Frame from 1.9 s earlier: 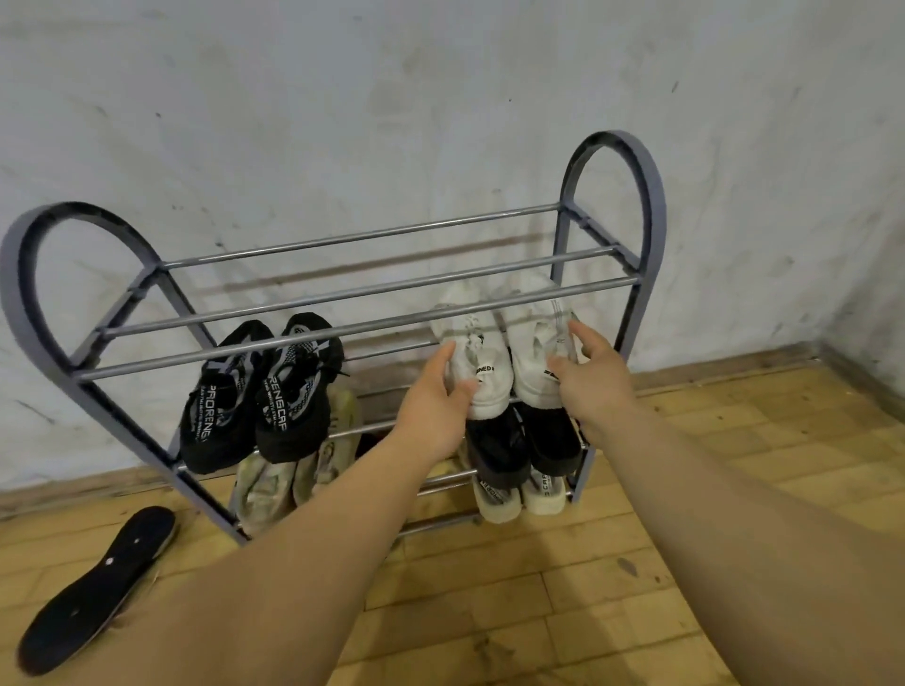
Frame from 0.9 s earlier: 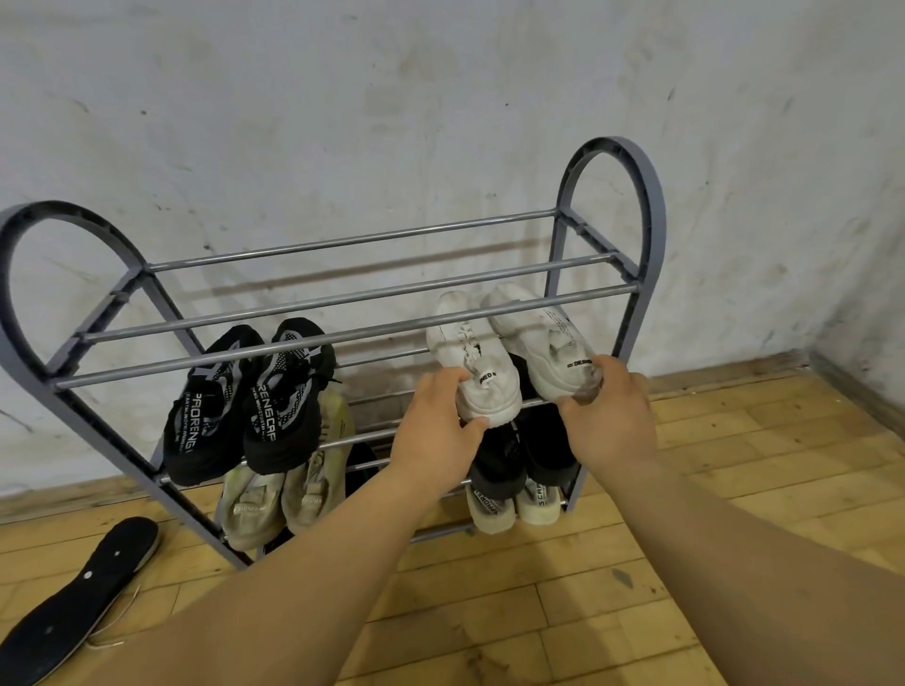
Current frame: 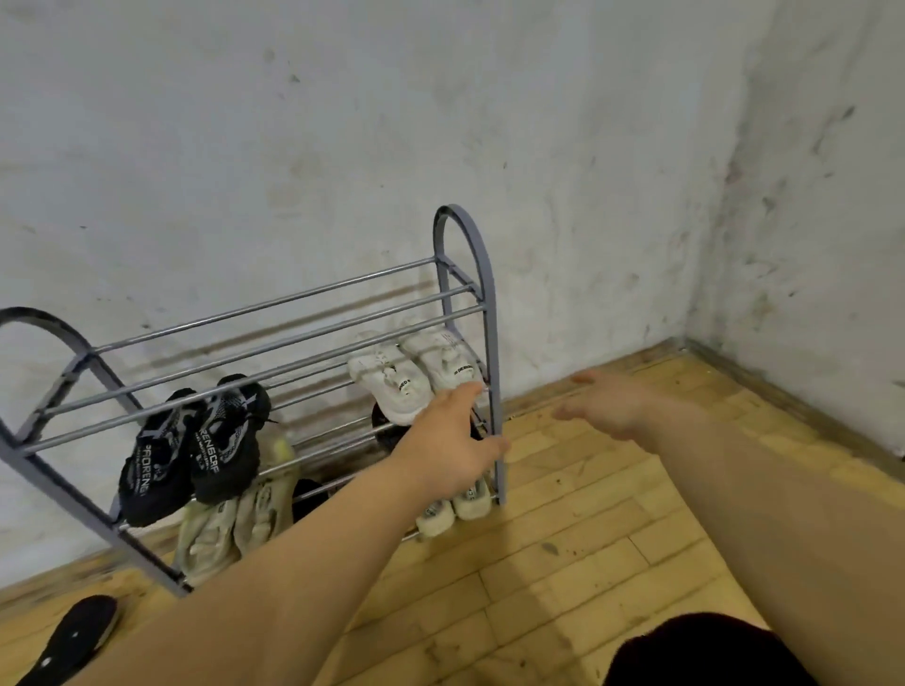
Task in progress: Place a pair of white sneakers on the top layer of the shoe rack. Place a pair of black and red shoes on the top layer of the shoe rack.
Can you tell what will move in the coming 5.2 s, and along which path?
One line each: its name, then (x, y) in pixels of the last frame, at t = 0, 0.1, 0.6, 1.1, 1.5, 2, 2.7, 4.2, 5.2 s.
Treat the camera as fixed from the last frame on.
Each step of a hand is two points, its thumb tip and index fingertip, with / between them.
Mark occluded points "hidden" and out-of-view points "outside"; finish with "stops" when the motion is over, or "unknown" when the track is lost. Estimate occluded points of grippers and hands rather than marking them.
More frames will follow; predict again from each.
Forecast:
black and red shoe: hidden hidden outside outside (423, 411) outside outside outside (287, 331)
black and red shoe: hidden hidden hidden hidden hidden hidden outside outside (131, 360)
left hand: (511, 434)/(483, 378) (589, 457)/(562, 390) outside/(895, 634) (816, 638)/(804, 548) (390, 473)/(373, 381) outside outside outside (200, 398)/(129, 361)
right hand: (551, 411)/(571, 376) (626, 433)/(646, 389) outside outside (471, 526)/(478, 375) outside outside outside (257, 364)/(315, 313)

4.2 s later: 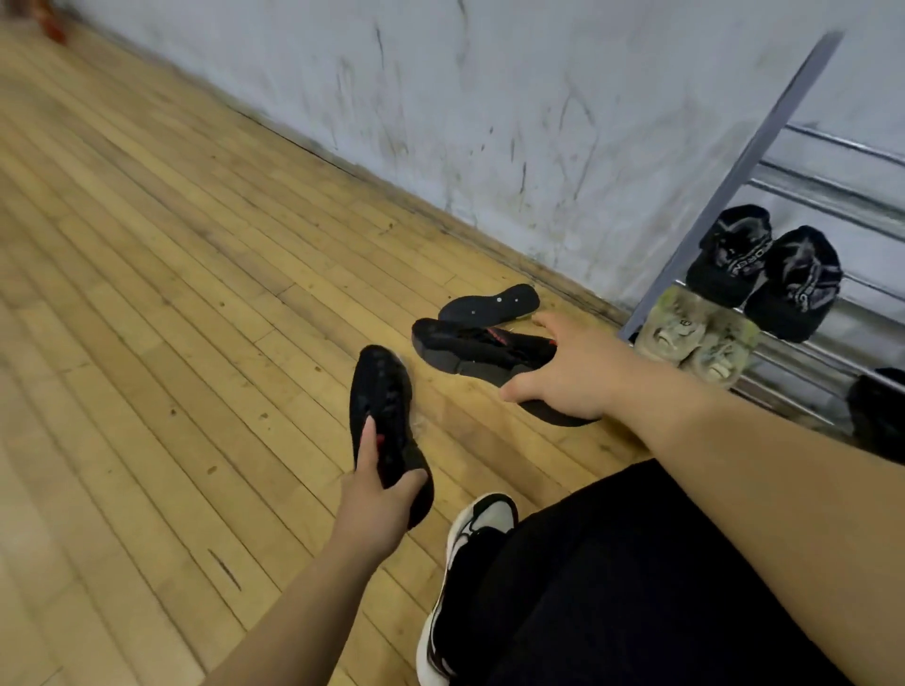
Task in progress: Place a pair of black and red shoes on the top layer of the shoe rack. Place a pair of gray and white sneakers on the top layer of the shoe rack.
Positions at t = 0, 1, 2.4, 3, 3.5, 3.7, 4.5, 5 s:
black and red shoe: (502, 364) outside outside outside outside outside hidden hidden
black and red shoe: (387, 431) outside (852, 142) (843, 142) (828, 144) (830, 145) (817, 147) (817, 147)
left hand: (420, 466)/(365, 412) outside (862, 188)/(835, 121) (840, 180)/(825, 104) (828, 178)/(814, 115) (828, 183)/(811, 106) (392, 388)/(345, 344) (416, 393)/(388, 346)
right hand: (492, 389)/(523, 312) outside outside outside outside (901, 185)/outside (470, 354)/(480, 316) (493, 333)/(490, 293)

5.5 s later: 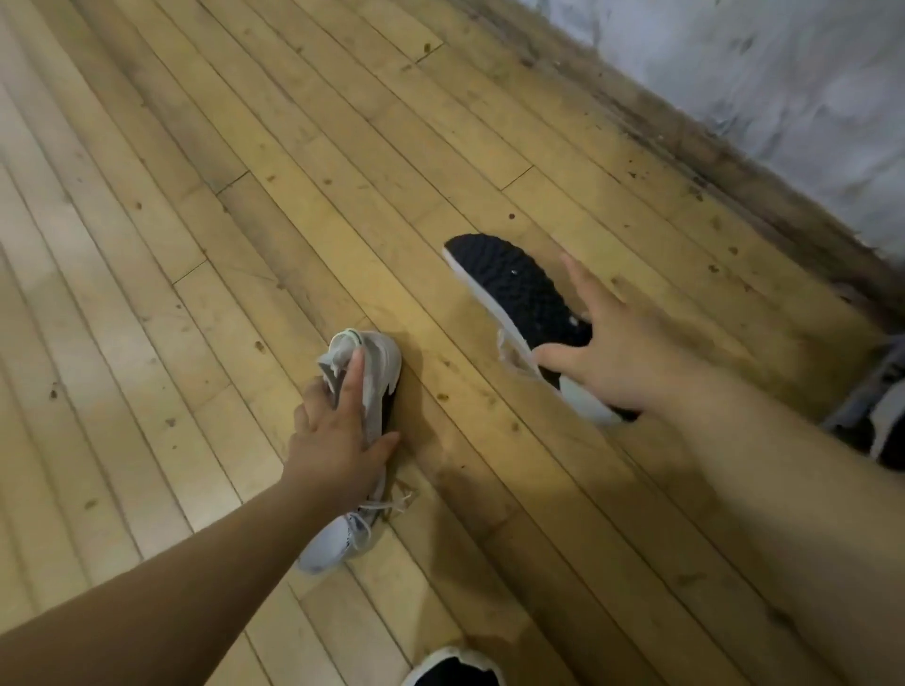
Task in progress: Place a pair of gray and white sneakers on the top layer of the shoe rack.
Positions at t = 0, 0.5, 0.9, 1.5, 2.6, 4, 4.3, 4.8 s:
gray and white sneaker: (351, 450) (367, 559) outside hidden hidden hidden hidden hidden
gray and white sneaker: (534, 325) (600, 461) outside hidden hidden hidden hidden hidden
left hand: (398, 427)/(353, 342) (433, 539)/(405, 419) unknown
right hand: (533, 352)/(566, 249) (551, 498)/(602, 436) outside unknown

